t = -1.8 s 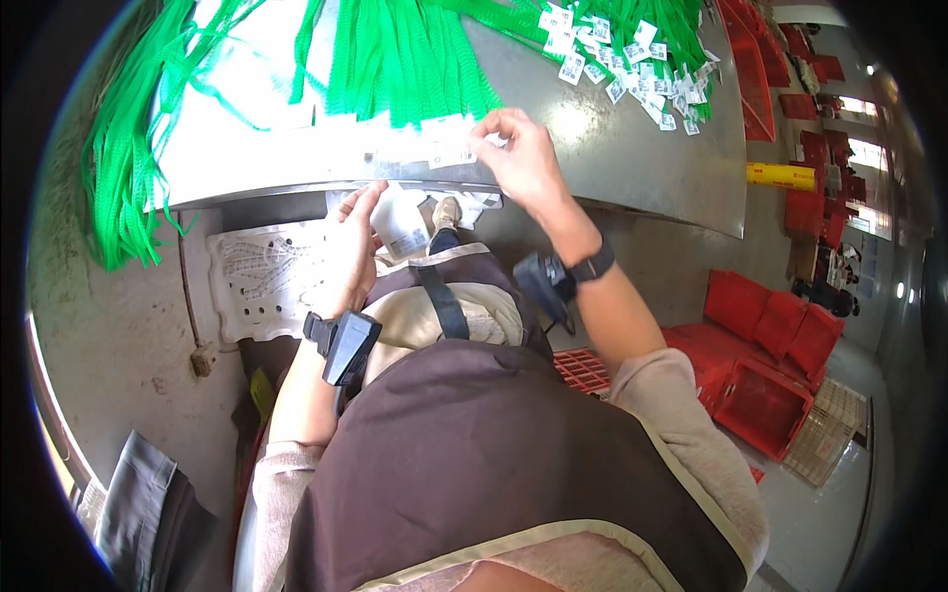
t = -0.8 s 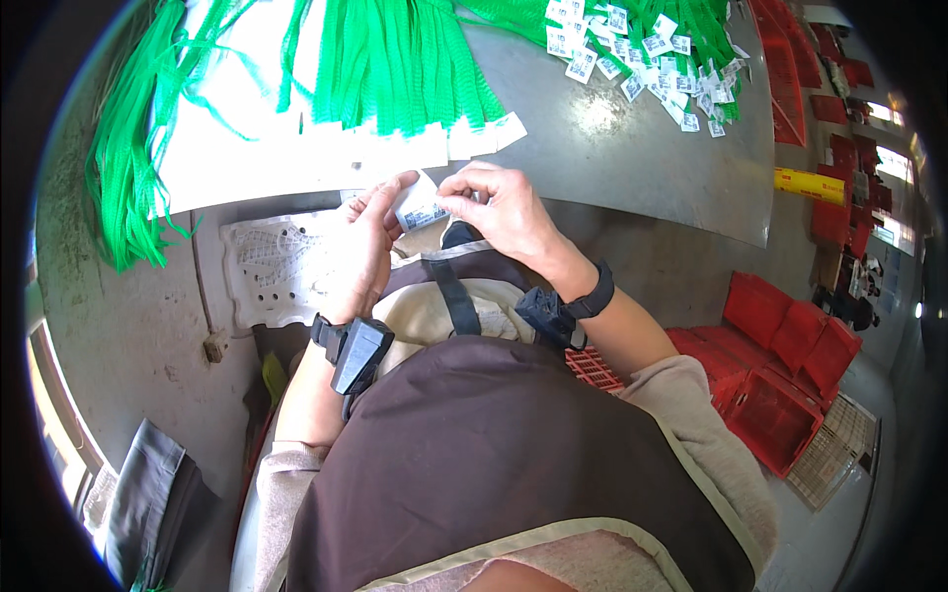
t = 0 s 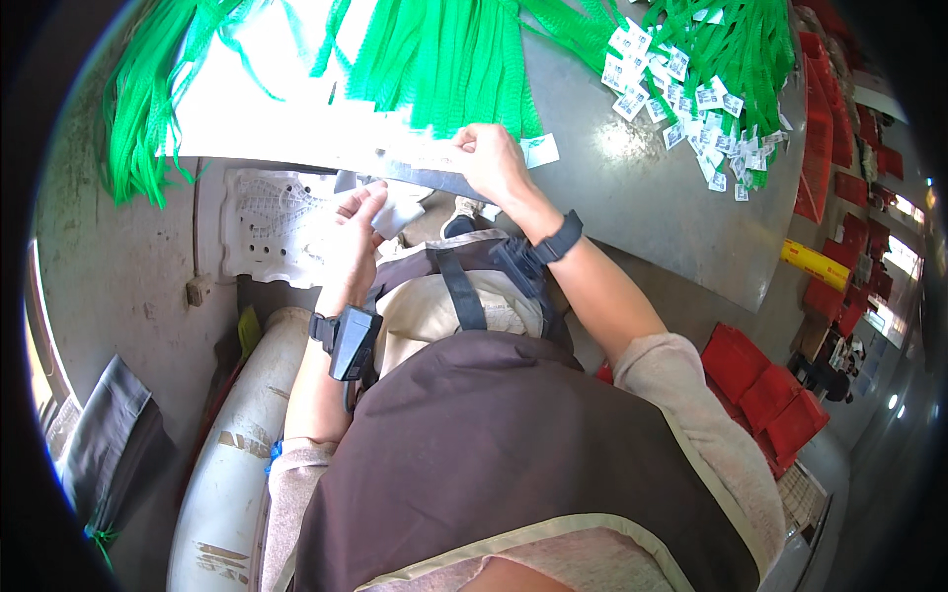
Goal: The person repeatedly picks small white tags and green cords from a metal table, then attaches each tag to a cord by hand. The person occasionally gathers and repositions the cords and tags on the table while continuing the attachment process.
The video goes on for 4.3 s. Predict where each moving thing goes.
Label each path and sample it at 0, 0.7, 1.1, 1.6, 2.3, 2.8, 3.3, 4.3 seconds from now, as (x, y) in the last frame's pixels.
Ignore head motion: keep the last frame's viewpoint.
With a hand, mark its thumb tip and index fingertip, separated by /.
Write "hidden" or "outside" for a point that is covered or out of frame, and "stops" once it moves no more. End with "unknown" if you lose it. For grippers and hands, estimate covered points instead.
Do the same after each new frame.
strip of white barcode labels: (394, 213) (421, 207) (394, 205) (409, 207) (399, 201) (389, 199) (402, 201) (403, 204)
green mesh bag with white tag: hidden hidden (448, 154) (638, 104) (595, 125) stops
green mesh bag with white tag: hidden hidden hidden hidden hidden (477, 112) (607, 82) hidden
left hand: (382, 198)/(381, 190) (400, 184)/(416, 174) (368, 183)/(377, 178) (384, 189)/(399, 177) (374, 182)/(385, 175) (365, 203)/(361, 178) (380, 184)/(392, 166) (372, 183)/(393, 174)
right hand: (450, 152)/(459, 147) (451, 216)/(449, 207) (466, 163)/(475, 160) (653, 98)/(692, 57) (434, 208)/(437, 199) (503, 109)/(504, 97) (434, 212)/(432, 201) (511, 163)/(511, 132)

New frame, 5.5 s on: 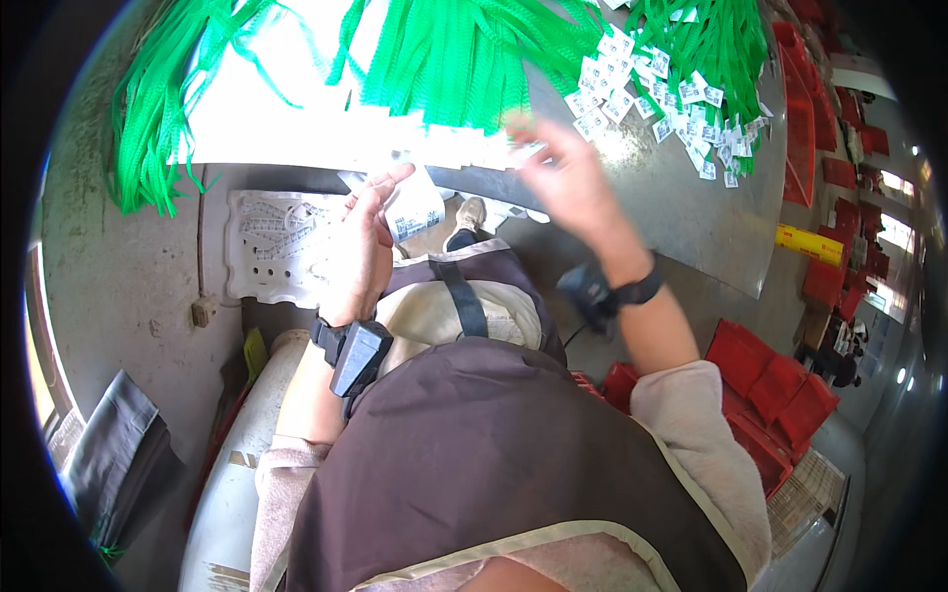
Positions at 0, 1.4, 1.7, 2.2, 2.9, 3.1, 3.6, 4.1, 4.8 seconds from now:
strip of white barcode labels: (413, 204) (417, 208) (384, 210) (420, 197) (386, 201) (381, 193) (429, 202) (387, 202) (408, 205)
green mesh bag with white tag: hidden hidden (438, 148) (598, 94) hidden hidden hidden hidden hidden
green mesh bag with white tag: hidden hidden hidden hidden (440, 148) (455, 139) (591, 105) hidden hidden
left hand: (385, 188)/(406, 169) (383, 189)/(399, 178) (357, 194)/(361, 186) (390, 190)/(399, 179) (364, 188)/(368, 186) (385, 203)/(373, 186) (404, 184)/(415, 171) (363, 180)/(363, 183) (382, 188)/(400, 174)
right hand: (514, 159)/(514, 125) (450, 212)/(447, 201) (456, 151)/(464, 147) (629, 77)/(642, 56) (456, 149)/(463, 145) (477, 129)/(485, 120) (466, 210)/(460, 198) (463, 160)/(472, 155) (471, 191)/(463, 174)

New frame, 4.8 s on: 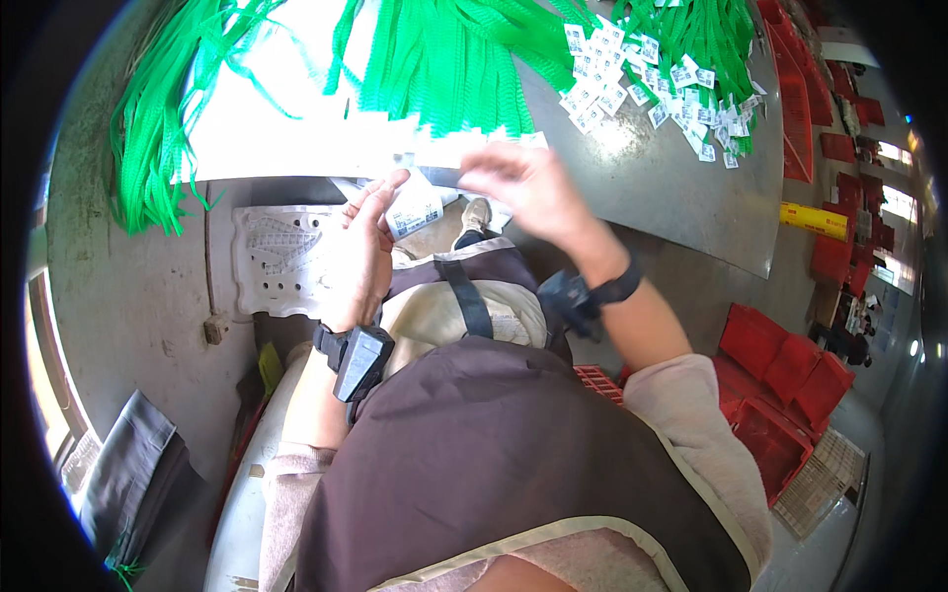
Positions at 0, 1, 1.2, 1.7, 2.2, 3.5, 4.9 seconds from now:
strip of white barcode labels: (413, 206) (406, 199) (408, 210) (405, 206) (413, 203) (391, 201) (500, 182)
bunch of labelled green mesh bags: hidden hidden hidden hidden hidden (558, 61) (563, 13)
green mesh bag with white tag: hidden (477, 130) (578, 97) (578, 97) hidden hidden hidden
left hand: (386, 190)/(403, 176) (389, 206)/(383, 184) (385, 197)/(396, 184) (369, 195)/(381, 192) (392, 207)/(396, 192) (359, 186)/(363, 186) (496, 160)/(508, 133)
right hand: (474, 188)/(464, 171) (497, 133)/(504, 126) (634, 85)/(651, 44) (447, 199)/(449, 192) (532, 107)/(535, 84) (448, 151)/(454, 150) (601, 43)/(596, 14)

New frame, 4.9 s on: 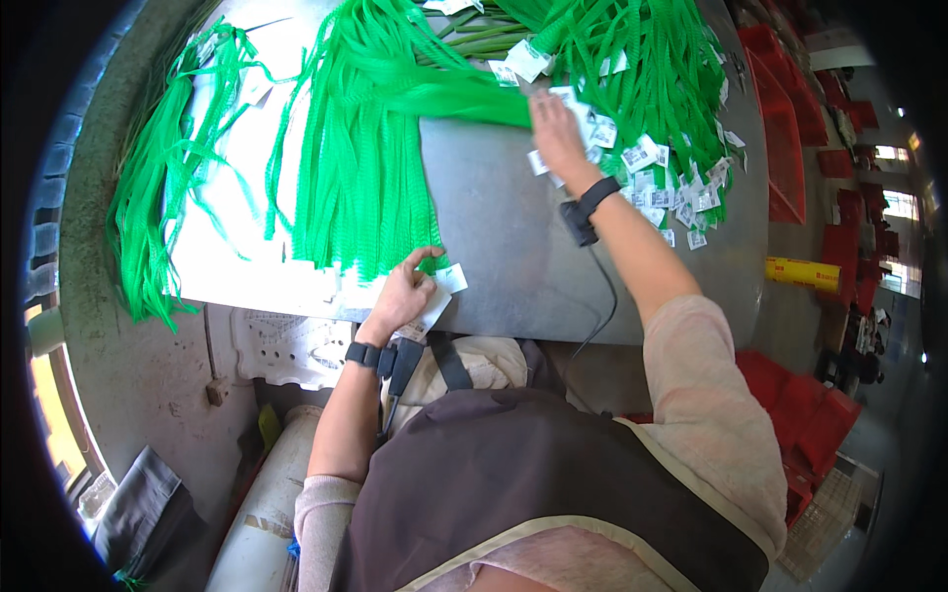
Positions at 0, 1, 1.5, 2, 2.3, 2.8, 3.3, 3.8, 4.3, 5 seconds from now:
strip of white barcode labels: (430, 308) (307, 350) (339, 371) (357, 345) (360, 354) (351, 347) (351, 345) (337, 344) stops
bunch of labelled green mesh bags: (496, 104) (501, 149) stops
green mesh bag with white tag: hidden hidden hidden hidden (373, 292) (503, 230) (501, 223) (501, 223) (501, 223) hidden
green mesh bag with white tag: hidden hidden hidden hidden hidden hidden hidden (387, 283) (458, 254) hidden
left hand: (424, 286)/(437, 255) (293, 334)/(290, 302) (317, 340)/(337, 335) (336, 318)/(355, 317) (353, 341)/(363, 332) (337, 329)/(351, 323) (329, 320)/(350, 316) (340, 347)/(345, 332) (326, 333)/(340, 322) (339, 344)/(345, 329)
right hand: (543, 129)/(534, 96) (321, 361)/(331, 354) (354, 370)/(360, 361) (386, 350)/(387, 346) (391, 290)/(395, 288) (510, 232)/(526, 186) (371, 358)/(374, 352) (415, 269)/(419, 262) (363, 365)/(361, 353) (470, 261)/(481, 237)

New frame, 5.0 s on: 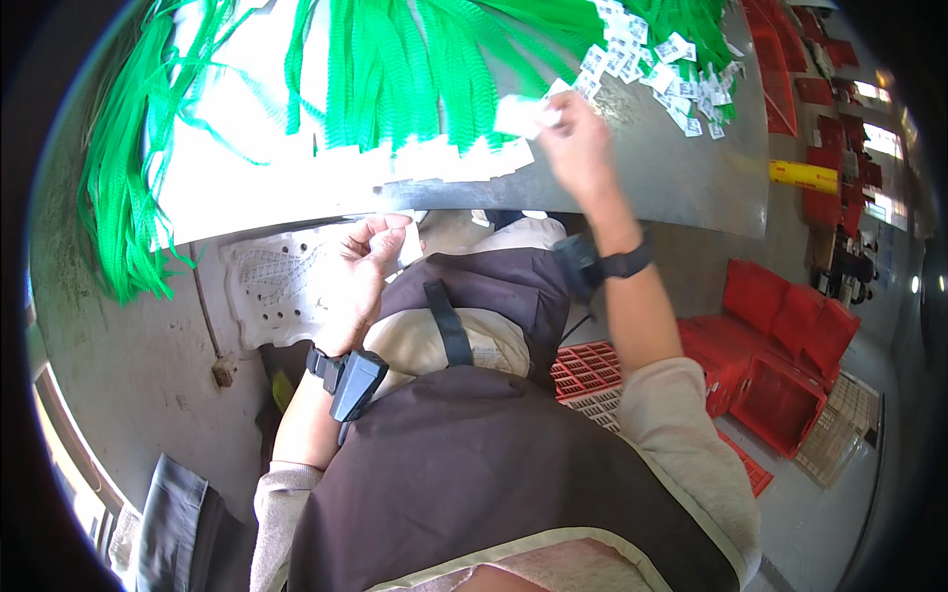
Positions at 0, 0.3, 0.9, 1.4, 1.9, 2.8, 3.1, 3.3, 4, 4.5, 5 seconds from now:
strip of white barcode labels: (403, 240) (410, 237) (406, 226) (396, 228) (413, 232) (395, 231) (421, 228) (421, 221) (427, 220) (436, 212) (440, 215)
green mesh bag with white tag: (521, 115) (530, 115) (558, 112) (558, 112) (558, 112) (558, 112) hidden hidden hidden hidden hidden
green mesh bag with white tag: hidden hidden hidden (436, 175) (579, 65) (569, 20) stops
green mesh bag with white tag: hidden hidden hidden hidden hidden (432, 163) (535, 98) (562, 112) stops
left hand: (400, 235)/(405, 217) (392, 213)/(413, 205) (378, 206)/(400, 192) (362, 207)/(387, 200) (395, 217)/(406, 205) (381, 216)/(383, 203) (406, 220)/(415, 206) (395, 199)/(417, 188) (422, 215)/(420, 196) (409, 187)/(430, 175) (398, 187)/(411, 185)
right hand: (540, 130)/(548, 106) (549, 135)/(551, 110) (448, 234)/(438, 214) (463, 181)/(468, 172) (596, 61)/(607, 47) (455, 162)/(456, 154) (563, 102)/(575, 79) (516, 153)/(520, 114) (508, 161)/(513, 156) (505, 173)/(506, 152) (500, 195)/(501, 190)

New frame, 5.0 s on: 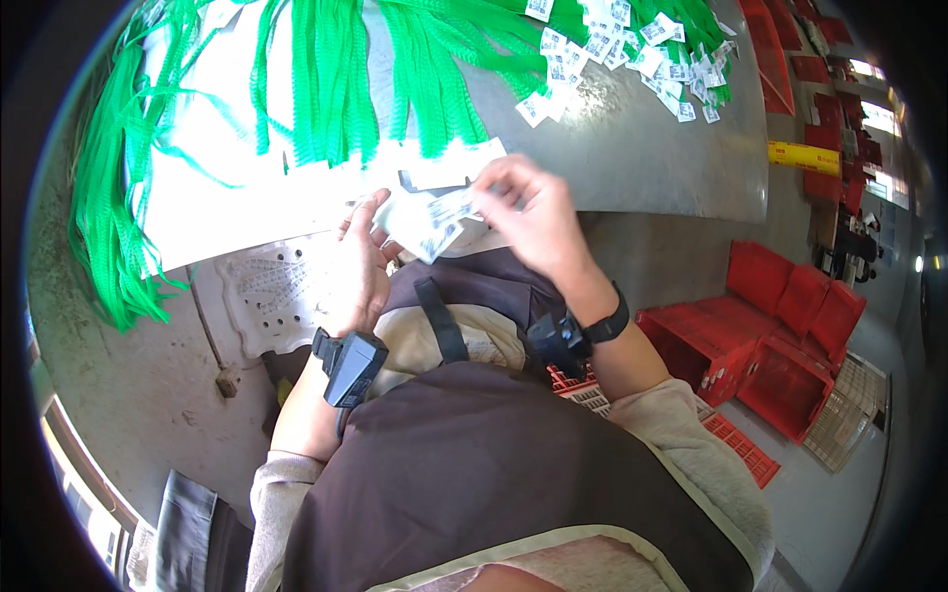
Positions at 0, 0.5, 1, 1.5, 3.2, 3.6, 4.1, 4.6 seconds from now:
strip of white barcode labels: (415, 226) (420, 229) (411, 233) (388, 231) (403, 235) (402, 233) (408, 238) (398, 237)
green mesh bag with white tag: hidden hidden hidden hidden hidden hidden (475, 137) (530, 139)
left hand: (371, 200)/(386, 195) (405, 226)/(410, 207) (378, 212)/(397, 200) (389, 233)/(385, 208) (375, 215)/(393, 203) (366, 215)/(385, 207) (393, 237)/(396, 219) (366, 221)/(382, 206)
right hand: (474, 202)/(475, 196) (546, 130)/(555, 96) (439, 240)/(434, 230) (466, 164)/(470, 159) (509, 150)/(514, 118) (433, 241)/(437, 235) (497, 139)/(504, 134) (427, 237)/(420, 228)

